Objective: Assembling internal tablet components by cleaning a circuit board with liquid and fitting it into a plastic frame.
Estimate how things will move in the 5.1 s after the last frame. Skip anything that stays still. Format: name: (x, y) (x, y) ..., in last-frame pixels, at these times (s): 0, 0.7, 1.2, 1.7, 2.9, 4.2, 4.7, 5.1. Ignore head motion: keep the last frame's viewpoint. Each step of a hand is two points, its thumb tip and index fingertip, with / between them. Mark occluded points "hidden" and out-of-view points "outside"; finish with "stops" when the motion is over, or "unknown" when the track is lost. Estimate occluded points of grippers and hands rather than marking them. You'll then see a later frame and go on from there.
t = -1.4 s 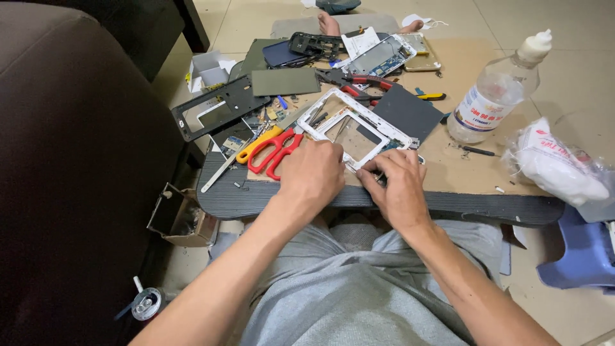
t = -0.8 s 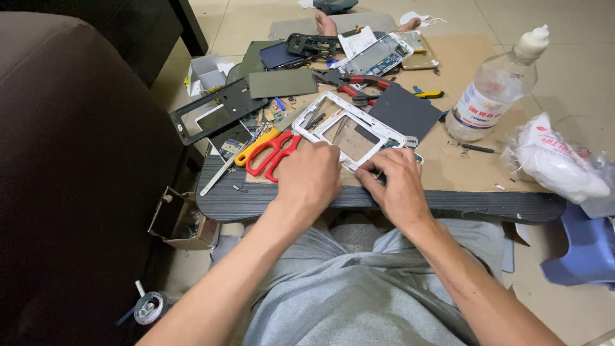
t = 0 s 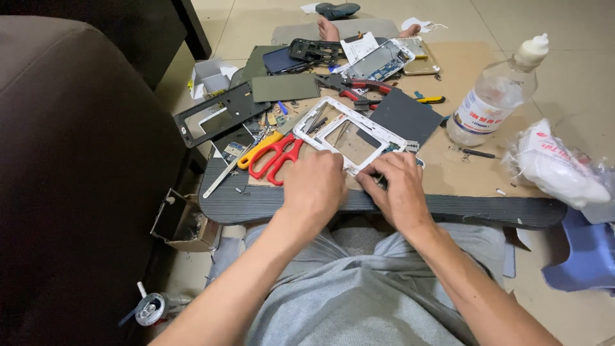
red-handled scissors: (282, 151) (282, 151) (282, 151) (282, 151) (278, 146) (268, 146) (270, 153) (264, 162)
left hand: (336, 172)/(334, 173) (335, 182)/(338, 180) (340, 176)/(334, 179) (339, 179)/(337, 182) (316, 161)/(315, 164) (302, 154)/(304, 150) (310, 156)/(313, 153) (308, 156)/(311, 154)

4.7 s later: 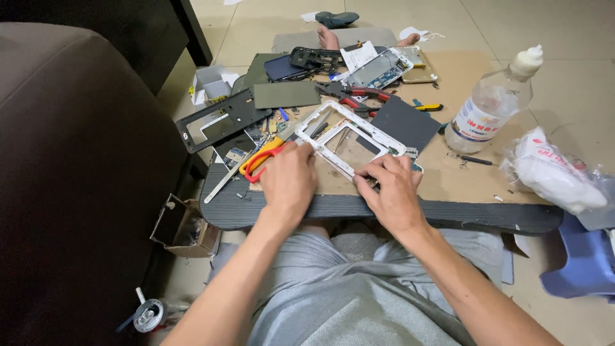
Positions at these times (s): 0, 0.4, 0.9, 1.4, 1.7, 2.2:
white plastic tablet frame: (351, 139) (350, 140) (346, 142) (354, 127) (362, 130) (372, 122)
left hand: (310, 159)/(313, 156) (308, 159)/(311, 157) (326, 175)/(330, 170) (340, 188)/(343, 184) (340, 185)/(345, 182) (336, 183)/(339, 180)
right hand: (356, 178)/(357, 177) (358, 177)/(358, 176) (357, 178)/(391, 129) (352, 186)/(401, 125) (352, 180)/(412, 125) (382, 163)/(377, 171)

